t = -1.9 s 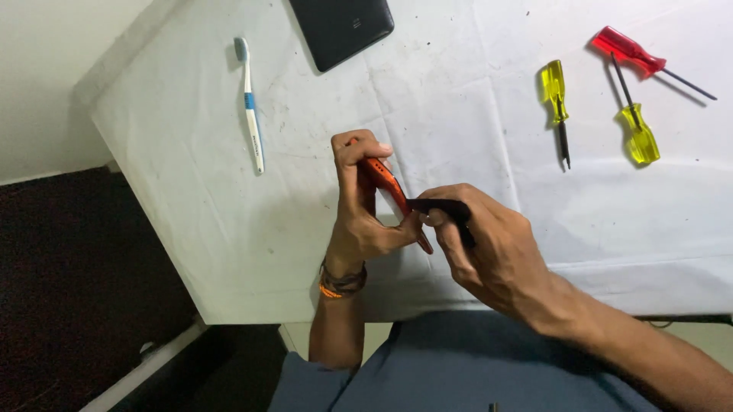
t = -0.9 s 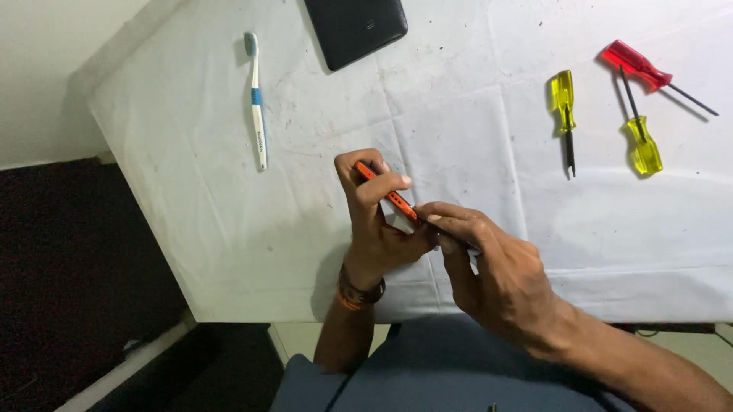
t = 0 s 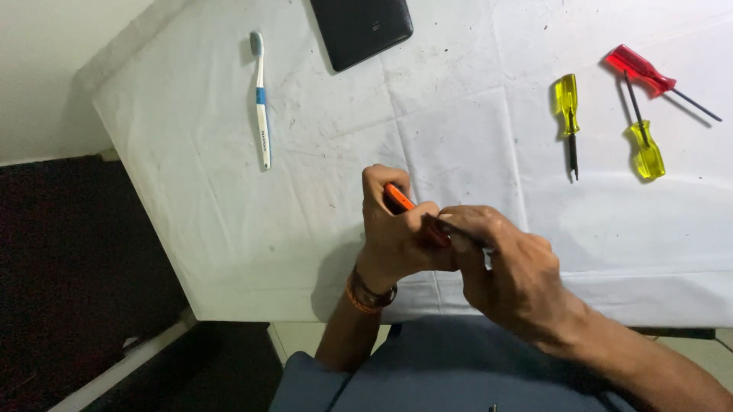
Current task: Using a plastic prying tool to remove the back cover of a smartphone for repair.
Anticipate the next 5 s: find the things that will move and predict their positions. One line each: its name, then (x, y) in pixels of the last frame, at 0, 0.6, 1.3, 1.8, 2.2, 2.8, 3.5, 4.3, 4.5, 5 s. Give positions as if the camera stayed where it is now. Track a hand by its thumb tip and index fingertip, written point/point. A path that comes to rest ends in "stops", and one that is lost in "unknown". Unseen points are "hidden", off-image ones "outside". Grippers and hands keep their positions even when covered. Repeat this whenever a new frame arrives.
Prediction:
black plastic prying tool: (467, 235) (496, 242) (469, 237) (466, 235) (465, 217) (468, 230) (456, 240) (463, 237) (465, 235) (469, 239)
left hand: (459, 234)/(421, 210) (449, 235)/(436, 188) (424, 225)/(424, 143) (402, 198)/(398, 148) (411, 201)/(407, 158) (400, 188)/(387, 145) (415, 203)/(382, 145) (420, 198)/(382, 146) (421, 205)/(381, 145) (422, 207)/(384, 143)
right hand: (457, 238)/(443, 222) (488, 245)/(461, 223) (465, 237)/(440, 222) (464, 242)/(442, 222) (457, 225)/(447, 212) (464, 236)/(452, 223) (450, 247)/(444, 233) (461, 243)/(450, 230) stops

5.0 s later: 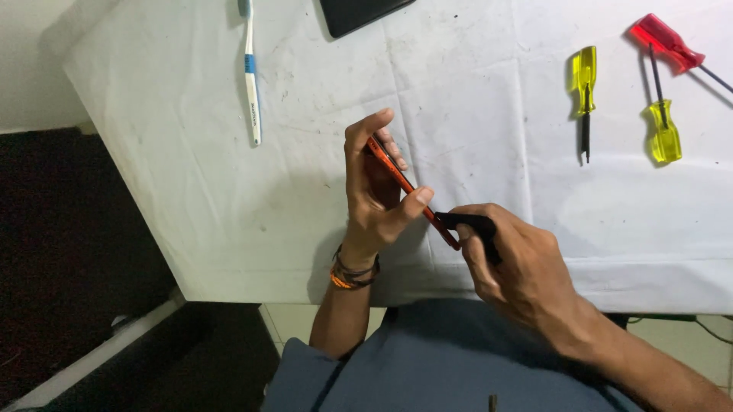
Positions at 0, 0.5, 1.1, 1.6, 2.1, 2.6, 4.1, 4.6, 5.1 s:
orange smartphone: (412, 193) (416, 189) (408, 183) (431, 184) (471, 149) (495, 198) (471, 184) (409, 200) (428, 234)
black plastic prying tool: (474, 224) (476, 216) (453, 201) (493, 188) (546, 153) (616, 176) (598, 153) (559, 208) (585, 217)
left hand: (426, 190)/(387, 118) (436, 189)/(396, 117) (409, 186)/(388, 118) (421, 161)/(391, 111) (463, 225)/(428, 138) (393, 231)/(421, 219) (447, 213)/(424, 155) (392, 226)/(329, 126) (500, 277)/(415, 156)
right hand: (469, 227)/(455, 216) (468, 226)/(459, 216) (451, 210)/(445, 207) (479, 182)/(469, 194) (499, 166)/(516, 154) (550, 183)/(588, 153) (512, 169)/(528, 144) (485, 226)/(512, 212) (565, 222)/(560, 201)

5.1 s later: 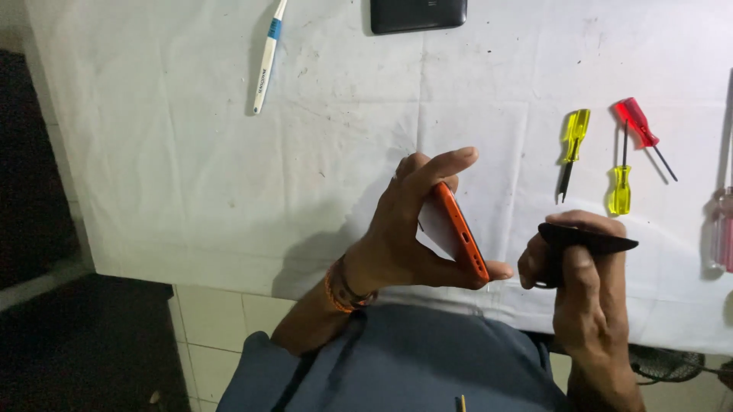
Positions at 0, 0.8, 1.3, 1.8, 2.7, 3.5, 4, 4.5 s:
orange smartphone: (455, 232) (449, 245) (456, 247) (454, 238) (461, 235) (477, 210) (456, 225) (453, 228)
black plastic prying tool: (578, 243) (524, 274) (528, 263) (531, 268) (529, 250) (564, 254) (520, 295) (583, 298)
left hand: (507, 282)/(467, 158) (486, 273)/(477, 202) (484, 284)/(495, 216) (477, 275)/(494, 206) (483, 266)/(508, 205) (479, 264)/(437, 155) (477, 233)/(400, 125) (484, 255)/(419, 121)
right hand: (566, 244)/(556, 227) (509, 285)/(486, 258) (510, 275)/(494, 274) (518, 284)/(515, 293) (516, 267)/(532, 295) (507, 249)/(553, 221) (473, 275)/(519, 280) (556, 296)/(559, 257)

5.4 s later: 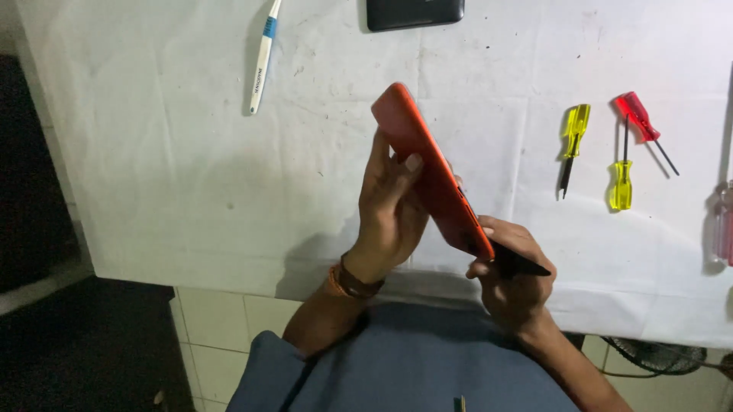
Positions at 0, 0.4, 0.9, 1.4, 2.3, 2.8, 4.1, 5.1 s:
orange smartphone: (433, 174) (442, 175) (440, 176) (436, 171) (427, 177) (437, 179) (437, 181) (442, 190)
black plastic prying tool: (515, 263) (498, 228) (490, 222) (481, 215) (483, 238) (476, 237) (488, 226) (493, 212)
left hand: (416, 160)/(411, 108) (435, 147)/(442, 135) (441, 153)/(441, 138) (438, 154)/(429, 143) (419, 151)/(424, 141) (447, 171)/(431, 152) (439, 169)/(426, 156) (455, 191)/(434, 157)
right hand: (478, 255)/(493, 232) (485, 230)/(471, 216) (480, 226)/(463, 222) (470, 219)/(458, 222) (472, 241)/(458, 241) (466, 242)/(463, 246) (474, 228)/(464, 244) (482, 207)/(477, 211)

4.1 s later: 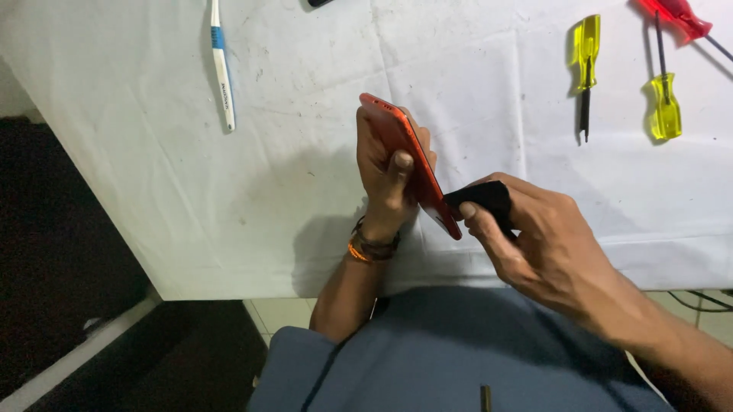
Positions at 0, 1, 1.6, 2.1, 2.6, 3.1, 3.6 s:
orange smartphone: (412, 165) (425, 171) (433, 160) (418, 166) (411, 166) (421, 169) (411, 170)
black plastic prying tool: (486, 200) (488, 184) (500, 160) (486, 166) (490, 177) (496, 163) (488, 183)
left hand: (405, 154)/(399, 136) (433, 172)/(413, 133) (479, 189)/(405, 80) (458, 189)/(394, 90) (450, 177)/(389, 82) (464, 185)/(405, 93) (457, 190)/(414, 117)
right hand: (468, 207)/(463, 225) (473, 181)/(468, 187) (478, 155)/(473, 147) (466, 166)/(455, 148) (473, 175)/(450, 158) (478, 157)/(460, 140) (470, 175)/(454, 155)

